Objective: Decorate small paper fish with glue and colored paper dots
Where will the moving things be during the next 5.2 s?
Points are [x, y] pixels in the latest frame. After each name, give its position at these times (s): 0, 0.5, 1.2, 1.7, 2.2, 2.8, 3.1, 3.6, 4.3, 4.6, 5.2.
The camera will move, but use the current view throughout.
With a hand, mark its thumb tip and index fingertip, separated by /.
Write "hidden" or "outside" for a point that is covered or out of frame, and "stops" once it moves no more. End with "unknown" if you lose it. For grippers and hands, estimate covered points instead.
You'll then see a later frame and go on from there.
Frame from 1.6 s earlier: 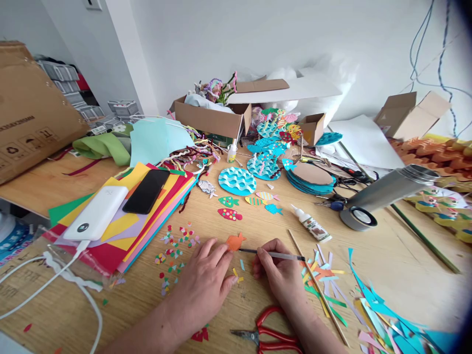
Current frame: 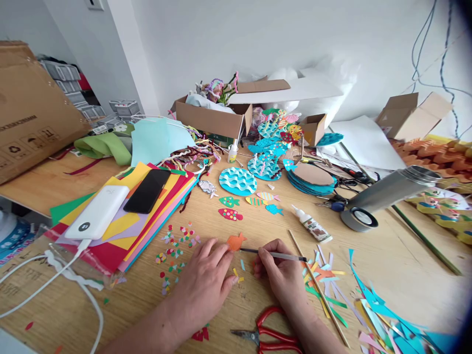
clear pen with black tip: [273, 254] [274, 254] [274, 254] [274, 254] [274, 254] [274, 253] [275, 253] [275, 254] [276, 248] [270, 239] [262, 237]
right hand: [257, 245]/[263, 257] [258, 245]/[265, 257] [258, 245]/[264, 256] [258, 245]/[264, 257] [258, 245]/[263, 256] [258, 245]/[264, 256] [259, 244]/[265, 256] [259, 245]/[265, 256] [261, 243]/[264, 250] [257, 235]/[260, 240] [249, 233]/[254, 241]

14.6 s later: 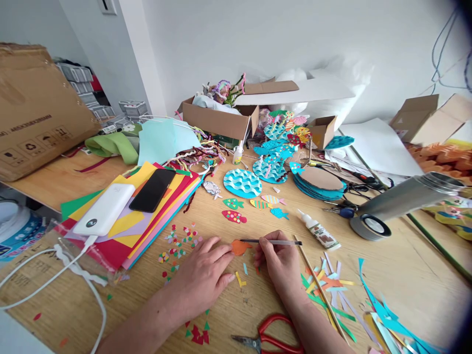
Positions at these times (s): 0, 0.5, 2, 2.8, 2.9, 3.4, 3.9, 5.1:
clear pen with black tip: [271, 242] [280, 244] [276, 236] [270, 239] [270, 238] [262, 240] [262, 240] hidden
white glue bottle with dark label: [321, 233] [321, 233] [321, 233] [321, 233] [321, 233] [321, 233] [323, 216] [259, 242]
left hand: [232, 274]/[238, 255] [232, 274]/[238, 255] [226, 270]/[234, 259] [227, 270]/[235, 259] [226, 270]/[235, 260] [223, 267]/[234, 258] [226, 271]/[235, 260] [228, 270]/[235, 254]
right hand: [258, 235]/[263, 244] [267, 234]/[271, 245] [273, 234]/[270, 229] [276, 245]/[261, 231] [276, 245]/[259, 231] [286, 243]/[269, 219] [316, 223]/[318, 211] [252, 243]/[259, 243]

